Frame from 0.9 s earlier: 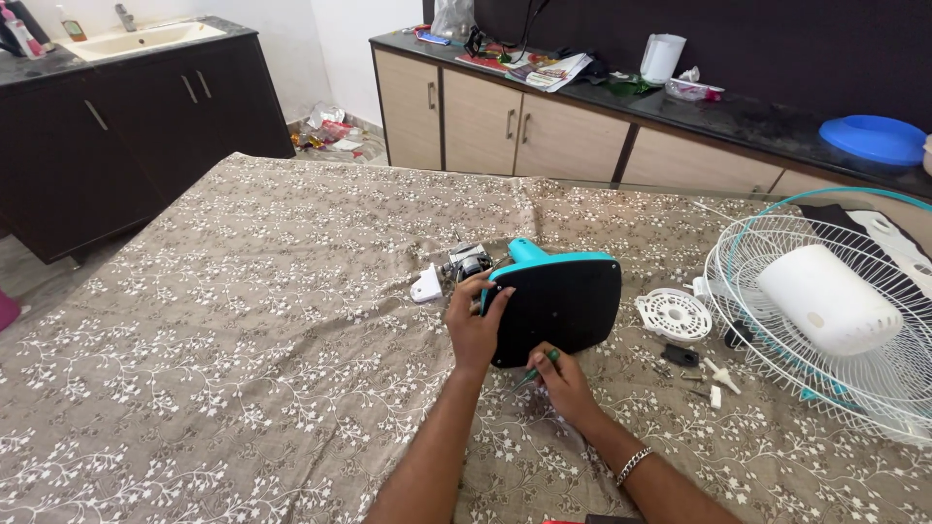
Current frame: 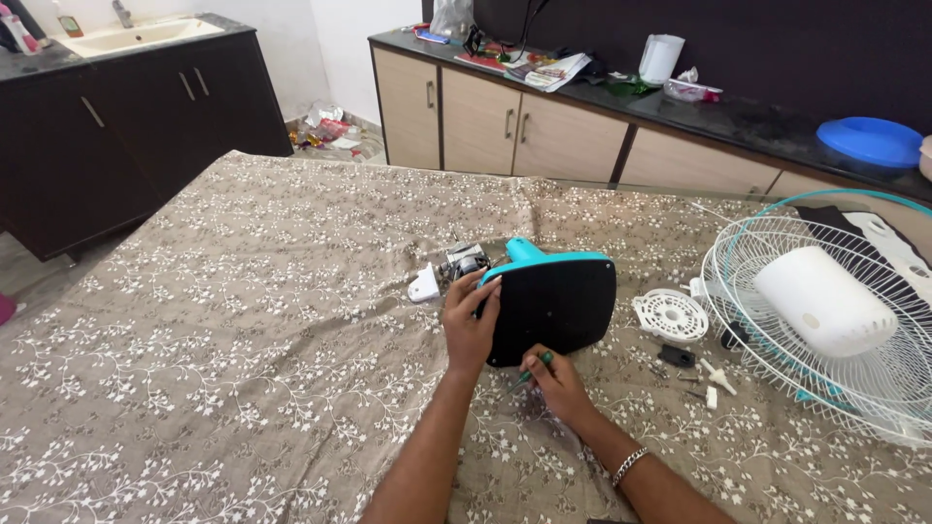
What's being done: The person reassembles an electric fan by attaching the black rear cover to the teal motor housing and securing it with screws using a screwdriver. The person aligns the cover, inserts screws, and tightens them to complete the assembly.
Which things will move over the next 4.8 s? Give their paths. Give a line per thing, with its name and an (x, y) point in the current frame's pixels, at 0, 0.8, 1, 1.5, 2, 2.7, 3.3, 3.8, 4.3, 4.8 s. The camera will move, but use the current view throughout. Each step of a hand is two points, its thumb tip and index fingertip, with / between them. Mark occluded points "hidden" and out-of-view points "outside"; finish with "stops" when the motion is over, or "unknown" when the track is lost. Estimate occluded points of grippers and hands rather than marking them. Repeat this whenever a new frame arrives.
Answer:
green-handled screwdriver: (536, 367) (534, 365) (532, 367) (532, 368) (532, 360) (524, 329) (519, 329) (518, 328) (515, 328) (502, 313)
right hand: (529, 355)/(524, 370) (525, 358)/(522, 373) (523, 357)/(520, 371) (522, 360)/(519, 373) (514, 368)/(520, 361) (517, 334)/(518, 319) (508, 333)/(512, 318) (508, 332)/(512, 319) (505, 331)/(509, 316) (506, 329)/(492, 320)

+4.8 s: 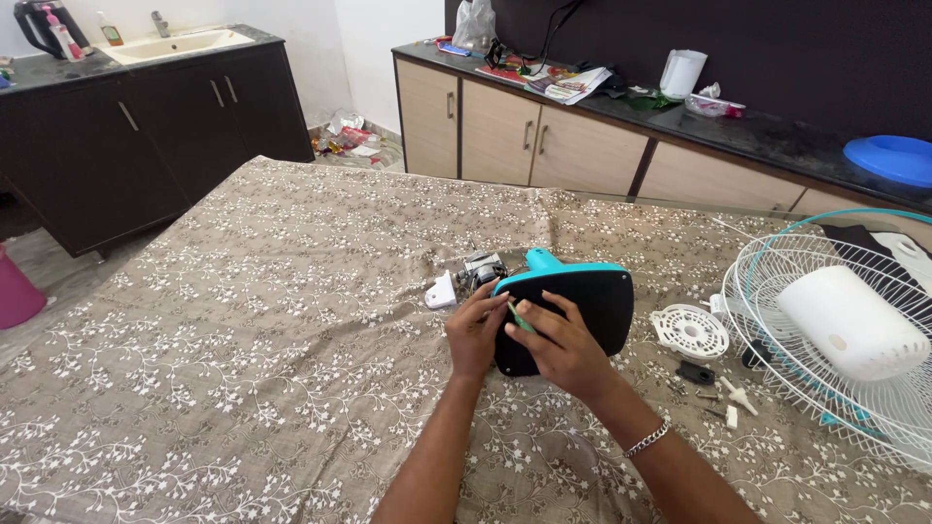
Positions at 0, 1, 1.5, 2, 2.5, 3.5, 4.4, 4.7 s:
teal fan base with black cover: (565, 313) (563, 312) (565, 311) (566, 311) (565, 311) (566, 316) (553, 292) (544, 297)
green-handled screwdriver: (521, 322) (511, 313) (509, 310) (512, 308) (517, 316) (665, 327) (643, 307) (663, 357)
left hand: (506, 303)/(505, 292) (505, 302)/(503, 290) (508, 302)/(501, 283) (508, 305)/(508, 290) (508, 303)/(506, 290) (534, 360)/(512, 306) (582, 330)/(574, 320) (583, 333)/(571, 329)
right hand: (524, 337)/(511, 328) (517, 337)/(506, 324) (510, 337)/(496, 326) (514, 336)/(499, 327) (519, 332)/(517, 332) (634, 326)/(642, 310) (615, 302)/(620, 292) (647, 378)/(645, 371)

